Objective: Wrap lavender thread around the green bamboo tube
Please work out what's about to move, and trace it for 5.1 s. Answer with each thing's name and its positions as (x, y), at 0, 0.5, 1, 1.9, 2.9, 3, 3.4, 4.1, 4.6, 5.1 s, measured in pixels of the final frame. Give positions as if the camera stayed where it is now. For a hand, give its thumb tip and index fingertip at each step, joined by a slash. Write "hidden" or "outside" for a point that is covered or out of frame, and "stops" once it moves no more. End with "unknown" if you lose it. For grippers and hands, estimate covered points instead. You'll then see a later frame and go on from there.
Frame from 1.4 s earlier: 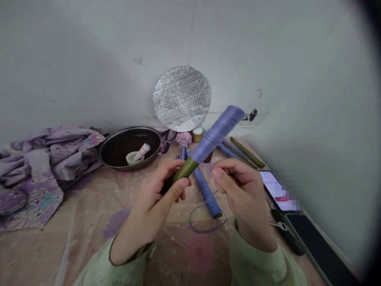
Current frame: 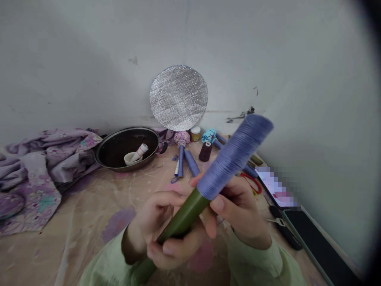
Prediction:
green bamboo tube wrapped with lavender thread: (204, 193) (201, 165) (197, 157) (198, 168) (212, 186) (213, 178) (206, 170) (200, 170) (199, 178) (199, 179)
left hand: (190, 196)/(212, 234) (196, 189)/(192, 178) (189, 181)/(188, 165) (188, 185)/(195, 162) (188, 189)/(215, 182) (192, 189)/(216, 184) (197, 192)/(199, 176) (195, 188)/(197, 176) (185, 182)/(203, 180) (185, 182)/(206, 192)
right hand: (207, 191)/(186, 191) (200, 172)/(197, 170) (209, 169)/(210, 177) (205, 169)/(205, 177) (216, 185)/(199, 175) (213, 181)/(201, 185) (205, 173)/(201, 175) (211, 171)/(213, 180) (208, 172)/(211, 182) (204, 177)/(206, 182)

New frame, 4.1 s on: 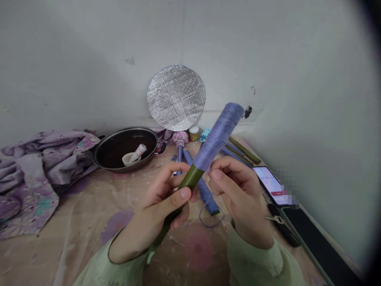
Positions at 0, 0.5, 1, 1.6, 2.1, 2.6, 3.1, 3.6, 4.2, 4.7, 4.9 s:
green bamboo tube wrapped with lavender thread: (198, 169) (196, 177) (196, 178) (198, 177) (201, 186) (195, 170) (194, 177) (193, 183) (199, 178) (196, 176) (196, 178)
left hand: (192, 187)/(194, 175) (183, 181)/(200, 178) (182, 181)/(203, 190) (183, 183)/(208, 194) (188, 188)/(216, 210) (190, 182)/(196, 198) (184, 180)/(199, 203) (184, 182)/(189, 216) (187, 181)/(209, 225) (186, 175)/(199, 214) (187, 173)/(194, 221)
right hand: (208, 169)/(210, 178) (205, 170)/(208, 180) (201, 175)/(203, 181) (203, 177)/(203, 182) (206, 183)/(196, 185) (194, 174)/(196, 173) (202, 174)/(206, 184) (201, 176)/(204, 186) (202, 180)/(185, 176) (196, 193)/(185, 184) (194, 198)/(185, 183)

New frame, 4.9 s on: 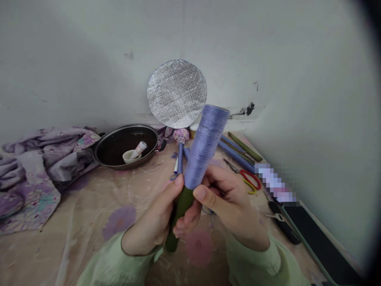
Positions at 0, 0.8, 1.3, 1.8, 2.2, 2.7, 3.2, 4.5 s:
green bamboo tube wrapped with lavender thread: (193, 177) (200, 166) (195, 170) (194, 175) (197, 179) (203, 184) (208, 185) (186, 162)
right hand: (190, 198)/(181, 182) (202, 165)/(197, 159) (207, 169)/(212, 175) (208, 167)/(210, 174) (206, 170)/(208, 174) (203, 179)/(191, 166) (207, 189)/(196, 183) (191, 175)/(195, 183)

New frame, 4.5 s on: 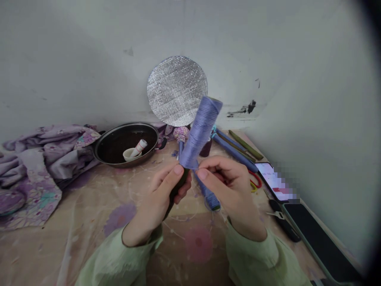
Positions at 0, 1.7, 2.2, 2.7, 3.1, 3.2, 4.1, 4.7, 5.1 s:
green bamboo tube wrapped with lavender thread: (189, 159) (180, 193) (184, 181) (170, 180) (170, 184) (172, 186) (182, 193) (180, 199) (195, 171)
left hand: (184, 164)/(189, 184) (174, 218)/(164, 230) (214, 192)/(198, 191) (207, 186)/(177, 193) (201, 190)/(179, 203) (203, 195)/(181, 206) (192, 179)/(184, 219) (183, 160)/(185, 219) (192, 168)/(203, 191)
right hand: (194, 172)/(199, 179) (182, 206)/(175, 199) (188, 173)/(193, 178) (184, 178)/(187, 184) (185, 175)/(189, 182) (185, 174)/(188, 181) (184, 181)/(178, 184) (189, 183)/(174, 182) (197, 171)/(188, 175)

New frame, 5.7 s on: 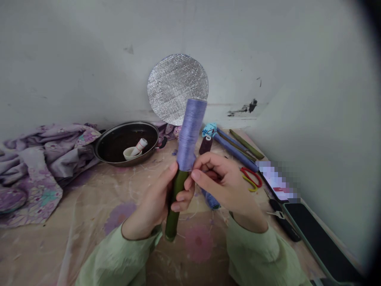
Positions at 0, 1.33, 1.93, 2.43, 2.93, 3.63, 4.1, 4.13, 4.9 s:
green bamboo tube wrapped with lavender thread: (184, 168) (178, 188) (177, 196) (197, 159) (187, 166) (183, 169) (181, 176) (180, 177) (177, 183)
right hand: (187, 172)/(193, 175) (178, 194)/(188, 188) (176, 206)/(177, 195) (197, 164)/(193, 170) (181, 173)/(184, 170) (190, 168)/(197, 175) (187, 175)/(191, 181) (187, 176)/(191, 181) (181, 179)/(186, 184)

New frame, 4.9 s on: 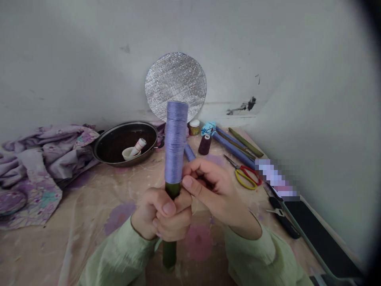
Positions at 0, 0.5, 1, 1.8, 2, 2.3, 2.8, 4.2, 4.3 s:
green bamboo tube wrapped with lavender thread: (173, 183) (172, 186) (176, 195) (186, 166) (183, 166) (181, 165) (179, 169) (177, 197) (177, 195)
right hand: (176, 179)/(183, 184) (172, 184)/(180, 183) (179, 183)/(172, 189) (183, 171)/(181, 163) (183, 170)/(182, 163) (186, 169)/(191, 176) (186, 164)/(194, 176) (174, 203)/(178, 199) (174, 200)/(179, 198)

